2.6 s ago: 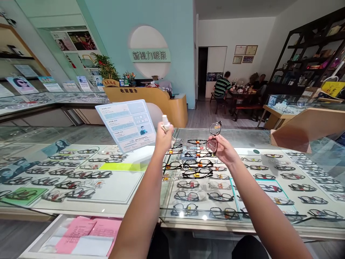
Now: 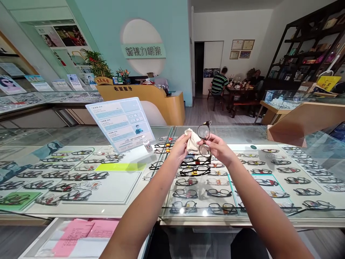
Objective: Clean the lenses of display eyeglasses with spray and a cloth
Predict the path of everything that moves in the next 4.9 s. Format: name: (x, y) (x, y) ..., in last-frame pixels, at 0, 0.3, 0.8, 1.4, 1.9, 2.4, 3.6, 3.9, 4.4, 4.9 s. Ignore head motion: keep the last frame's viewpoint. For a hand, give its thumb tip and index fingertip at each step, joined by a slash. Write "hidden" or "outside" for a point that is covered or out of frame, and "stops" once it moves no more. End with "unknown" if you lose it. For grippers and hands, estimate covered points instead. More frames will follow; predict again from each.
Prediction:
cream cleaning cloth: (192, 140) (196, 141) (199, 142) (199, 141) (202, 141) (204, 149) (207, 150) (207, 150) (207, 152) (206, 149)
black round-framed eyeglasses: (204, 140) (208, 136) (209, 136) (213, 133) (215, 132) (209, 134) stops
left hand: (193, 133)/(192, 134) (193, 131)/(196, 134) (200, 138)/(200, 138) (197, 135)/(199, 137) (198, 136)/(202, 140) (205, 141)/(198, 139) (209, 140)/(205, 139) (209, 140)/(205, 144) (213, 150)/(210, 144) (207, 139)/(206, 143)
right hand: (206, 141)/(207, 142) (208, 137)/(210, 138) (210, 138)/(212, 138) (213, 133)/(216, 135) (214, 131)/(217, 135) (207, 136)/(210, 138) (209, 134)/(211, 138) (209, 134)/(212, 139) (209, 135)/(211, 139) (207, 136)/(208, 139)

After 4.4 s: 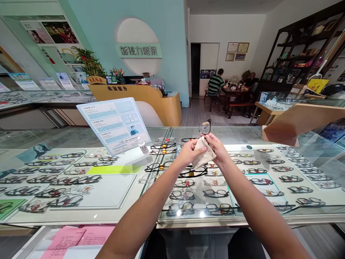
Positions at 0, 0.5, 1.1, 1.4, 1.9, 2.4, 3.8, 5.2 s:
cream cleaning cloth: (204, 153) (203, 150) (201, 150) (204, 150) (202, 150) (201, 149) (194, 141) (194, 144)
black round-framed eyeglasses: (205, 135) (205, 135) (204, 135) (206, 134) (205, 135) (204, 135) (200, 142) (200, 141)
left hand: (210, 151)/(206, 145) (204, 140)/(203, 144) (203, 139)/(202, 142) (208, 146)/(208, 141) (201, 140)/(203, 145) (201, 139)/(204, 141) (196, 139)/(199, 138) (198, 140)/(200, 135)
right hand: (206, 136)/(207, 140) (204, 137)/(204, 139) (203, 138)/(205, 140) (207, 135)/(207, 137) (206, 137)/(206, 138) (204, 137)/(204, 139) (199, 143)/(198, 147) (199, 144)/(197, 146)

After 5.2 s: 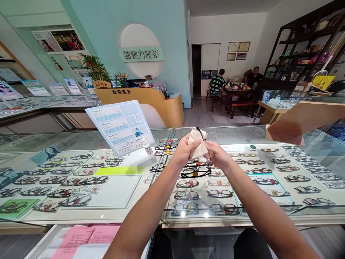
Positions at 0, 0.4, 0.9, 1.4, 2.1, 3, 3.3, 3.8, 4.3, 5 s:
cream cleaning cloth: (198, 143) (191, 141) (182, 138) (194, 147) (174, 113) (171, 111) (172, 111) (169, 109) stops
black round-framed eyeglasses: (203, 140) (201, 141) (209, 137) (214, 147) (198, 98) (198, 96) (202, 95) (202, 94) (202, 95) (201, 97)
left hand: (202, 140)/(203, 134) (187, 128)/(195, 131) (191, 134)/(188, 141) (210, 153)/(203, 131) (195, 110)/(170, 89) (193, 106)/(171, 90) (196, 107)/(172, 88) (192, 104)/(175, 89) (191, 105)/(179, 89) (192, 107)/(179, 91)
right hand: (202, 143)/(200, 146) (203, 142)/(200, 146) (213, 135)/(210, 140) (213, 141)/(214, 149) (215, 117)/(229, 93) (216, 107)/(225, 89) (221, 108)/(227, 90) (221, 105)/(226, 89) (221, 108)/(224, 91) (220, 108)/(220, 94)

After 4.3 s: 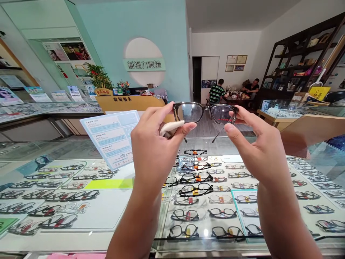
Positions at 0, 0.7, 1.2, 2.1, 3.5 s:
cream cleaning cloth: (171, 128) (169, 128) (170, 129) (171, 128) (183, 132)
left hand: (194, 122)/(181, 106) (195, 125)/(181, 107) (194, 127)/(177, 107) (198, 124)/(167, 97) (210, 126)/(177, 103)
right hand: (227, 127)/(230, 107) (226, 127)/(226, 111) (218, 128)/(226, 112) (234, 120)/(233, 99) (251, 107)/(243, 104)

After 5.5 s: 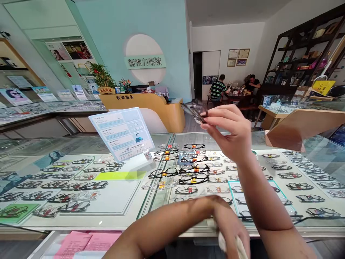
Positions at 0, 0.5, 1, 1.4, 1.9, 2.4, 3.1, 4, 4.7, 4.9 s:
cream cleaning cloth: hidden (215, 234) (206, 222) (220, 231) (217, 227) (217, 224) (218, 220) (203, 157) (202, 155) (198, 151)
black round-framed eyeglasses: (195, 115) (174, 145) (161, 165) (160, 165) (164, 166) stops
reddish translucent eyeglasses with white tag: (165, 158) (165, 158) (165, 158) (165, 158) (165, 158) (164, 157) (216, 145) (222, 159) (215, 160) (208, 154)
right hand: (203, 126)/(198, 125) (175, 150)/(177, 152) (164, 165)/(167, 166) (163, 166)/(165, 167) (166, 156)/(169, 156) (165, 156)/(166, 156) (215, 146)/(214, 145) (222, 154)/(220, 158) (217, 158)/(215, 161) (212, 156)/(211, 155)

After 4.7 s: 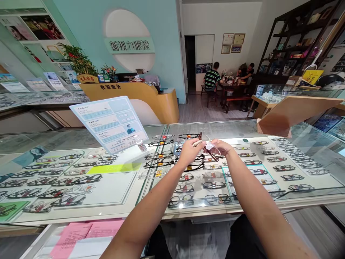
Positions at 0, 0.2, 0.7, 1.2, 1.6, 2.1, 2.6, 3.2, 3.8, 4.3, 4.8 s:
cream cleaning cloth: (196, 143) (192, 140) (193, 141) (190, 137) (183, 135) (197, 146) hidden hidden hidden (165, 134) hidden
reddish translucent eyeglasses with white tag: (209, 148) (202, 143) (200, 141) (200, 139) (203, 138) (210, 128) (211, 128) (210, 127) (210, 126) (215, 124) (215, 124)
left hand: (206, 142)/(203, 149) (200, 139)/(198, 145) (198, 140)/(200, 138) (190, 138)/(195, 135) (185, 133)/(187, 128) (197, 144)/(205, 140) (198, 142)/(206, 139) (198, 141)/(204, 138) (203, 142)/(202, 141) (159, 126)/(142, 125) unknown
right hand: (211, 146)/(209, 149) (206, 144)/(205, 144) (201, 142)/(199, 141) (205, 140)/(203, 143) (206, 137)/(204, 139) (212, 131)/(209, 132) (213, 129)/(212, 132) (213, 128)/(212, 128) (213, 127)/(212, 127) (221, 123)/(221, 124) (220, 124)/(220, 125)

